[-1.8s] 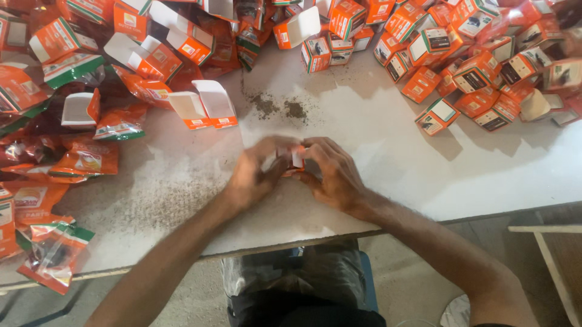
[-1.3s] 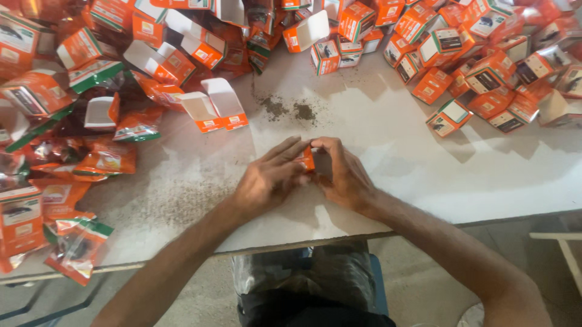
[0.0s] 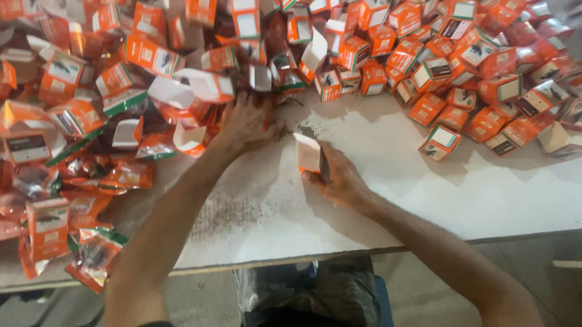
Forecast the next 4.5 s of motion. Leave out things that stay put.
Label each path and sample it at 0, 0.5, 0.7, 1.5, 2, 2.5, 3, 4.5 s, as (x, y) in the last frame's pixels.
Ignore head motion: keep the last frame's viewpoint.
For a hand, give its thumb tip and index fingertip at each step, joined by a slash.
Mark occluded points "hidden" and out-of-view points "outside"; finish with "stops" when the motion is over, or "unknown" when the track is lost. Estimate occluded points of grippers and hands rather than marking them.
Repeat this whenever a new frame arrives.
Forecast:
small orange carton: (309, 156) (303, 168) (313, 177) (296, 169) (297, 170) (302, 171) (303, 169) (382, 97)
small orange carton: hidden (216, 120) (216, 120) (216, 120) (216, 120) (216, 120) (216, 120) (306, 171)
orange and green plastic packet: (264, 114) (273, 140) (311, 171) (298, 172) hidden hidden hidden hidden
orange and green plastic packet: hidden hidden (230, 154) (230, 154) (230, 154) (230, 154) (230, 154) (306, 173)
left hand: (283, 125)/(273, 93) (272, 153)/(265, 136) (303, 178)/(298, 176) (301, 165)/(302, 156) (292, 162)/(297, 161) (300, 189)/(302, 167) (295, 196)/(304, 170) (295, 193)/(305, 177)
right hand: (304, 173)/(313, 142) (305, 186)/(307, 162) (302, 187)/(309, 168) (305, 188)/(310, 150) (306, 188)/(304, 166) (310, 186)/(320, 159) (309, 179)/(308, 162) (303, 184)/(310, 163)

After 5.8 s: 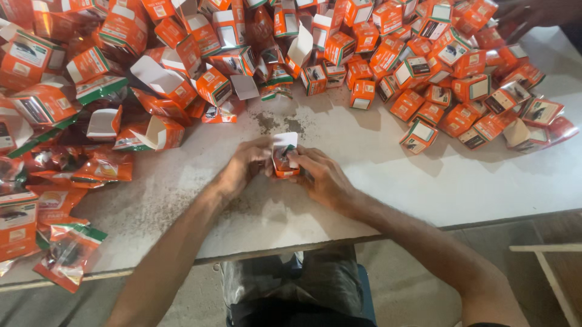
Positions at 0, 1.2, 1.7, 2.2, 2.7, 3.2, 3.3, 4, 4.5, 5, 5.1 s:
small orange carton: (286, 159) (291, 163) (343, 92) stops
small orange carton: (214, 87) (214, 87) (222, 84) (299, 149) (301, 168) (294, 157) (293, 153) (289, 160) (295, 161) stops
orange and green plastic packet: (222, 112) (222, 112) (219, 106) (217, 101) (297, 164) (296, 160) (294, 158) hidden hidden hidden hidden
left hand: (274, 156)/(284, 149) (279, 183)/(286, 174) (244, 102)/(231, 81) (236, 116)/(233, 100) (288, 176)/(289, 168) (293, 159)/(295, 147) (288, 152)/(278, 137) (284, 153)/(284, 151) (288, 175)/(294, 156) (285, 171)/(287, 161) (286, 171)/(289, 161)
right hand: (293, 180)/(290, 155) (291, 182)/(298, 148) (294, 163)/(307, 124) (295, 164)/(301, 136) (294, 180)/(296, 158) (293, 177)/(296, 158) (292, 179)/(295, 155) (294, 179)/(293, 158) (297, 172)/(310, 151) (295, 177)/(303, 144) (295, 178)/(302, 145)

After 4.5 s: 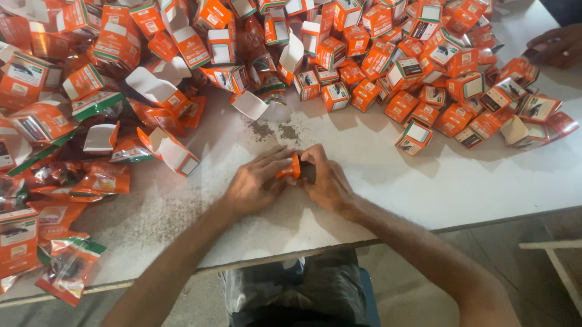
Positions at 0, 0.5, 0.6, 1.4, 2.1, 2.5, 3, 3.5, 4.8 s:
small orange carton: (291, 167) (291, 167) (291, 167) (385, 77) stops
small orange carton: (225, 78) (225, 78) (225, 78) (308, 135) (302, 148) (294, 162) (296, 168) (293, 162) (286, 166)
orange and green plastic packet: hidden hidden hidden hidden (255, 120) (261, 174) (292, 156) (292, 159) hidden
left hand: (285, 181)/(290, 162) (281, 177)/(283, 167) (282, 178)/(286, 167) (306, 153)/(303, 134) (258, 153)/(269, 132) (254, 204)/(263, 185) (292, 183)/(299, 156) (296, 179)/(295, 170) (277, 156)/(283, 154)
right hand: (294, 178)/(306, 156) (292, 183)/(298, 150) (292, 184)/(298, 151) (297, 168)/(311, 122) (297, 162)/(308, 132) (293, 181)/(297, 156) (294, 186)/(294, 161) (294, 186)/(297, 155) (296, 182)/(292, 158)

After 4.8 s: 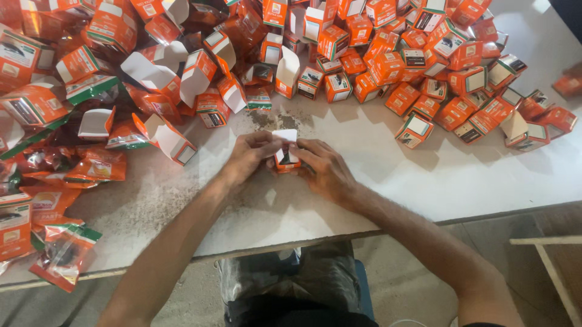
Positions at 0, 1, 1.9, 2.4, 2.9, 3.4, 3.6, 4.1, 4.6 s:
small orange carton: (287, 74) (287, 74) (306, 126) (297, 139) (303, 149) (298, 138) (296, 137) (295, 134) (293, 142)
small orange carton: hidden hidden hidden hidden (254, 102) (233, 119) stops
orange and green plastic packet: (258, 98) (258, 98) (253, 94) (260, 129) (295, 142) (295, 143) (297, 143) hidden hidden
left hand: (276, 145)/(282, 144) (287, 178)/(289, 164) (272, 99)/(267, 91) (262, 140)/(264, 119) (293, 163)/(294, 139) (289, 158)/(297, 140) (296, 159)/(299, 137) (299, 144)/(300, 134) (295, 138)/(296, 129)
right hand: (295, 172)/(291, 148) (291, 174)/(298, 142) (305, 143)/(315, 118) (298, 155)/(304, 126) (300, 166)/(299, 143) (297, 168)/(300, 140) (298, 164)/(299, 136) (302, 165)/(301, 135) (297, 165)/(303, 136)

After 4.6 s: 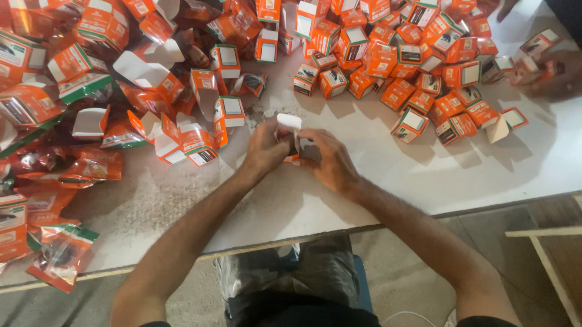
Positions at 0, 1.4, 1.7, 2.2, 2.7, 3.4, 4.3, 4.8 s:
small orange carton: (290, 139) (290, 151) (368, 66) (352, 119) stops
small orange carton: (197, 144) (197, 144) (196, 137) (297, 130) (302, 145) (294, 136) (287, 143) (289, 145)
orange and green plastic packet: (248, 84) (248, 84) (248, 84) (255, 81) (287, 145) (293, 142) hidden hidden
left hand: (292, 135)/(293, 126) (285, 169)/(285, 159) (226, 135)/(219, 104) (256, 100)/(266, 77) (274, 161)/(278, 148) (294, 159)/(292, 145) (287, 144)/(287, 129) (288, 140)/(285, 131)
right hand: (294, 162)/(300, 132) (295, 166)/(294, 140) (314, 121)/(341, 85) (292, 149)/(301, 119) (290, 164)/(296, 141) (291, 167)/(296, 134) (296, 161)/(292, 135) (295, 161)/(296, 142)

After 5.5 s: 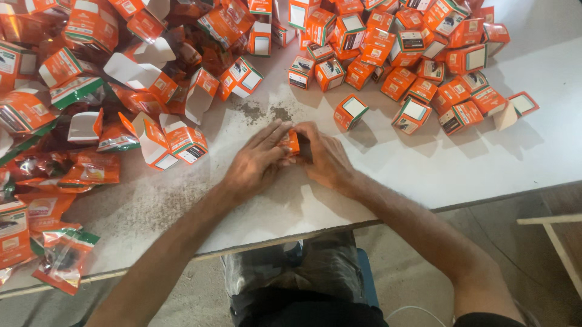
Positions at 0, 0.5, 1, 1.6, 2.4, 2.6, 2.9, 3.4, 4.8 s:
small orange carton: (290, 143) (354, 34) (358, 52) stops
small orange carton: (240, 79) (246, 73) (299, 116) (298, 125) (287, 135) (278, 138) (275, 141) (272, 145) hidden
small orange carton: (201, 94) (201, 94) (201, 94) (201, 94) (201, 94) (201, 94) (201, 94) (201, 94) (267, 128)
orange and green plastic packet: hidden hidden hidden (258, 90) (286, 141) (282, 142) hidden hidden hidden
left hand: (285, 161)/(283, 151) (255, 87)/(256, 62) (230, 85)/(215, 55) (251, 103)/(258, 75) (281, 134)/(268, 121) (280, 136)/(284, 128) (280, 136)/(285, 126) (284, 139)/(281, 137) (267, 142)/(279, 129)
right hand: (295, 159)/(298, 128) (299, 123)/(311, 76) (294, 137)/(299, 108) (291, 151)/(295, 121) (286, 164)/(286, 135) (288, 161)/(294, 122) (289, 163)/(283, 134) (288, 161)/(291, 146) (281, 148)/(288, 105)

